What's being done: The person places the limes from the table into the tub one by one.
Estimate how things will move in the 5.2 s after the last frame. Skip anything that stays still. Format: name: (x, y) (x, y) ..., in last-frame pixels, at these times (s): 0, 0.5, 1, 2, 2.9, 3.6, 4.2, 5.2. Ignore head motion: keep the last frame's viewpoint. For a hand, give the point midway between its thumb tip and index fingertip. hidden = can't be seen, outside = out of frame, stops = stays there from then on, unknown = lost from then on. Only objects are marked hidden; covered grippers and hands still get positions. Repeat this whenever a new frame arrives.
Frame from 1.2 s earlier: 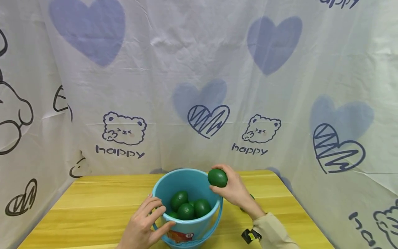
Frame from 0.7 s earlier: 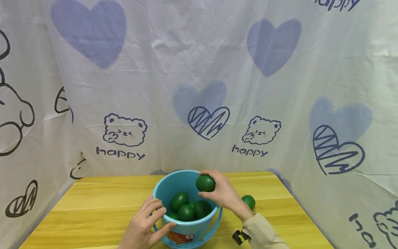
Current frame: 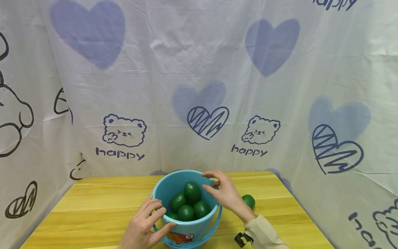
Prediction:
green lime: (248, 202) (248, 202) (248, 202) (248, 202) (249, 201) (247, 192) (238, 185) (223, 177)
right hand: (201, 178) (214, 177) (227, 182) (236, 196) (241, 197) (238, 189) (229, 182) (213, 173)

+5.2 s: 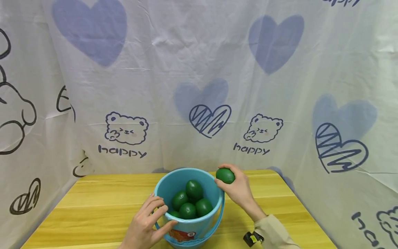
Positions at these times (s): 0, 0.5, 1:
green lime: (225, 176) (213, 180) hidden
right hand: (215, 171) (205, 175) unknown

